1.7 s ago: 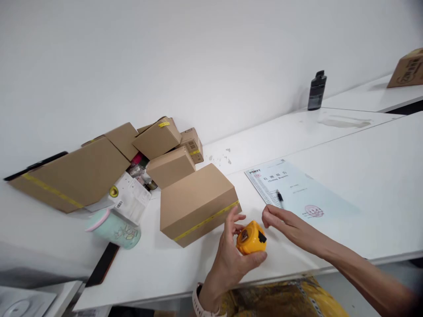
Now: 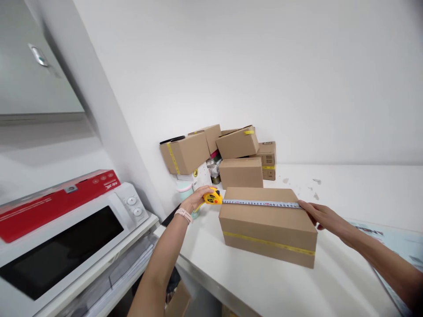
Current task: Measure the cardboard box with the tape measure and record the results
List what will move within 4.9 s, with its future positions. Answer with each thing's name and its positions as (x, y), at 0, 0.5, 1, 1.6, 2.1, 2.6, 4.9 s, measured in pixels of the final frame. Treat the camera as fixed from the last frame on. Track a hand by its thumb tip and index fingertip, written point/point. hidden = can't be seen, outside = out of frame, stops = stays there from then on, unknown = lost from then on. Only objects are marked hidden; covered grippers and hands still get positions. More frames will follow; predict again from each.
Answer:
brown cardboard box with yellow tape: (267, 223) (267, 223) (267, 223) (267, 223) (267, 223) (267, 223) (280, 227)
yellow tape measure: (212, 196) (213, 196) (213, 196) (258, 260) (264, 210) (263, 214) hidden
left hand: (215, 187)/(218, 186) (215, 186)/(218, 186) (217, 186)/(219, 186) (259, 239)/(267, 240) (261, 190)/(270, 201) (263, 196)/(271, 212) unknown

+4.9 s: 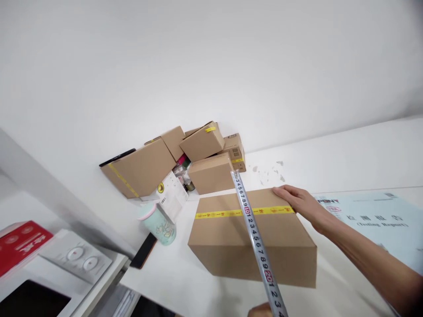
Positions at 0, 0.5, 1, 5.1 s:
right hand: (273, 186)/(273, 197) (276, 224)/(260, 188) (291, 202)/(279, 184) outside

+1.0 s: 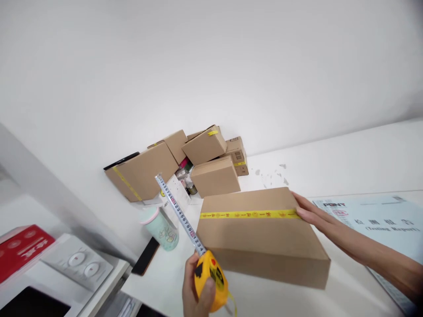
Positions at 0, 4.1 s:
right hand: (297, 205)/(284, 187) outside

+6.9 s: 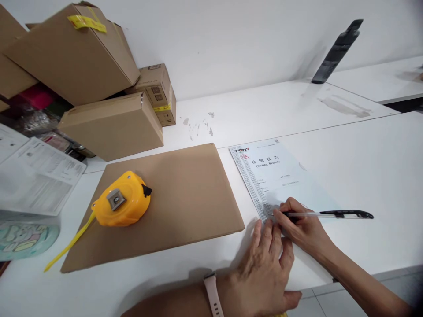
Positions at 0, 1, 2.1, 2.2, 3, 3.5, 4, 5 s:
black and clear pen: (324, 214) (325, 212) (327, 210) (326, 210) (325, 210) (326, 210) (326, 209) (292, 216)
left hand: (304, 293)/(288, 237) (304, 293)/(287, 238) (304, 294)/(287, 239) (304, 293)/(287, 239) (305, 294)/(287, 238) (305, 293)/(287, 240) (304, 294)/(287, 239) (314, 298)/(296, 245)
right hand: (273, 208)/(283, 219) (274, 207)/(285, 218) (273, 208)/(288, 218) (273, 208)/(288, 218) (275, 209)/(288, 218) (276, 209)/(289, 218) (278, 209)/(290, 217) (294, 197)/(280, 186)

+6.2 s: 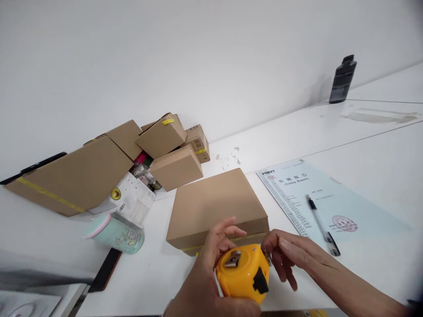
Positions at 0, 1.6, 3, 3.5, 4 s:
yellow tape measure: (243, 274) (163, 209) (261, 278) (219, 281) (181, 284)
left hand: (253, 316)/(236, 223) (153, 199)/(160, 197) unknown
right hand: (270, 236)/(266, 265) (241, 181)/(254, 195) (207, 180)/(219, 180) (212, 161)/(219, 169) (260, 190)/(244, 191)

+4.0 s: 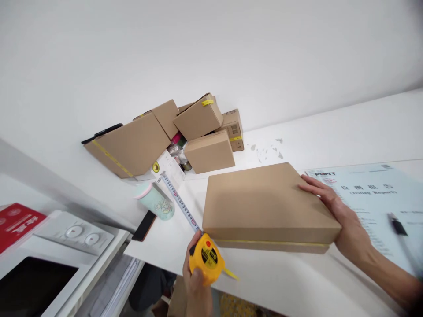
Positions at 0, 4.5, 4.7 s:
brown cardboard box with yellow tape: (266, 210) (256, 197) (256, 197)
yellow tape measure: (206, 259) hidden (319, 301)

